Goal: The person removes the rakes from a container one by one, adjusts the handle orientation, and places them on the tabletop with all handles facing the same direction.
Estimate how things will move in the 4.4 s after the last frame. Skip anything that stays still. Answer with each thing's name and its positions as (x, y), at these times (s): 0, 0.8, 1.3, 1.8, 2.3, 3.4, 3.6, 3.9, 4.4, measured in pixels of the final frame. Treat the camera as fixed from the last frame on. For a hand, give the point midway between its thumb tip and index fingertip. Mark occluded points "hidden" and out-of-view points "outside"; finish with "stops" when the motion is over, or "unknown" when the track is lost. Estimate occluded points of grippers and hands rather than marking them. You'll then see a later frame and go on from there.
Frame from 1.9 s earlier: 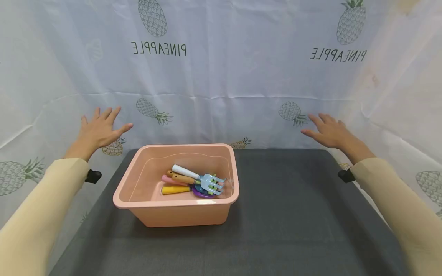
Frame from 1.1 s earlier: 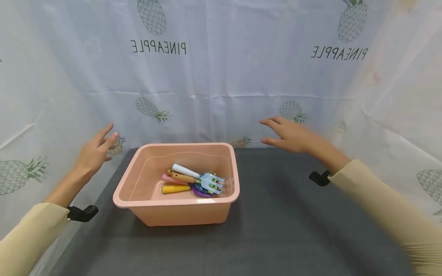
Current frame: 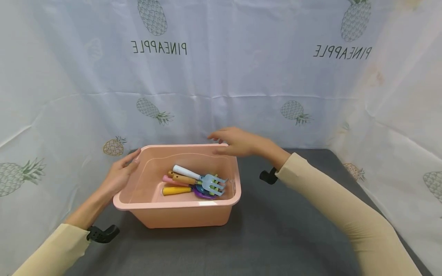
light blue rake with pale handle: (200, 178) (200, 178) (200, 178) (198, 177) (198, 177) (196, 177) (195, 176) (193, 174) (193, 167)
green rake with light wooden handle: (197, 182) (197, 182) (197, 182) (197, 182) (197, 182) (193, 185) (191, 188) (197, 199) (197, 199)
right hand: (208, 146) (183, 155) (178, 166) (177, 172) (179, 174) (180, 172) (179, 172) (177, 169) (176, 160)

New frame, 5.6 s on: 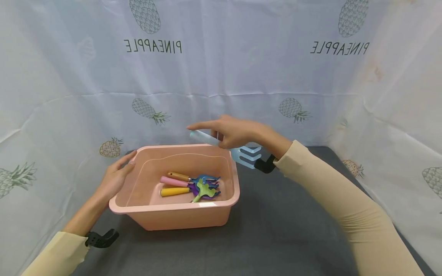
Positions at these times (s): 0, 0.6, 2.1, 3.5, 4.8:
light blue rake with pale handle: (225, 147) (251, 147) (270, 163) (268, 168) (268, 167)
right hand: (204, 135) (231, 139) (256, 158) (256, 166) (255, 155)

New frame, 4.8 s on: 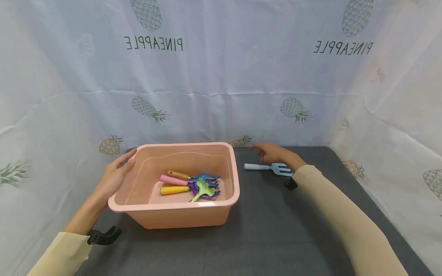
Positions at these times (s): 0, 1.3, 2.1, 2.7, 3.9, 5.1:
green rake with light wooden handle: (195, 199) (195, 199) (195, 199) (195, 199) (192, 194) (179, 177)
right hand: (256, 155) (210, 139) (178, 172) (182, 197) (182, 203) (169, 179)

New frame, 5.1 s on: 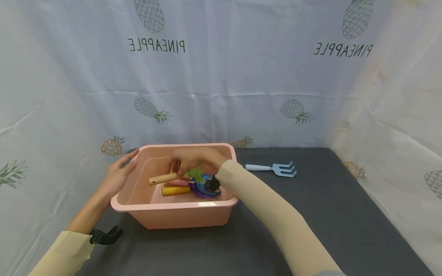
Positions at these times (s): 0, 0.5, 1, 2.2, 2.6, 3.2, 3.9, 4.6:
green rake with light wooden handle: (180, 176) (188, 161) (214, 146) (271, 148) (275, 157) (278, 178) (276, 185) (275, 185)
right hand: (170, 179) (178, 163) (205, 147) (264, 148) (268, 158) (270, 179) (268, 187) (267, 186)

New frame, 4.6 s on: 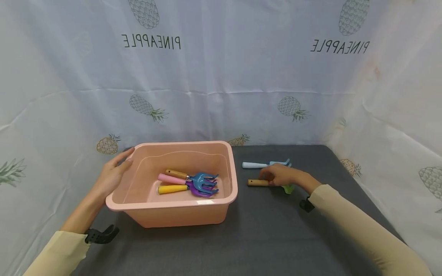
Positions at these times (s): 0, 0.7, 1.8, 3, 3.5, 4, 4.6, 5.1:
right hand: (264, 184) (260, 169) (230, 147) (170, 166) (167, 170) (168, 176) stops

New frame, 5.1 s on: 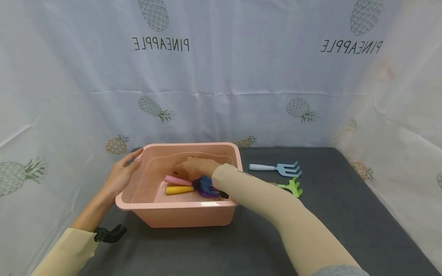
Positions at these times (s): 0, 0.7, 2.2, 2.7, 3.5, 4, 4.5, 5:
blue rake with brown wooden handle: (197, 179) (195, 175) (201, 160) (230, 156) (277, 174) (289, 196) (289, 208) (288, 213)
right hand: (178, 179) (176, 173) (177, 158) (201, 149) (254, 167) (271, 188) (269, 203) (264, 209)

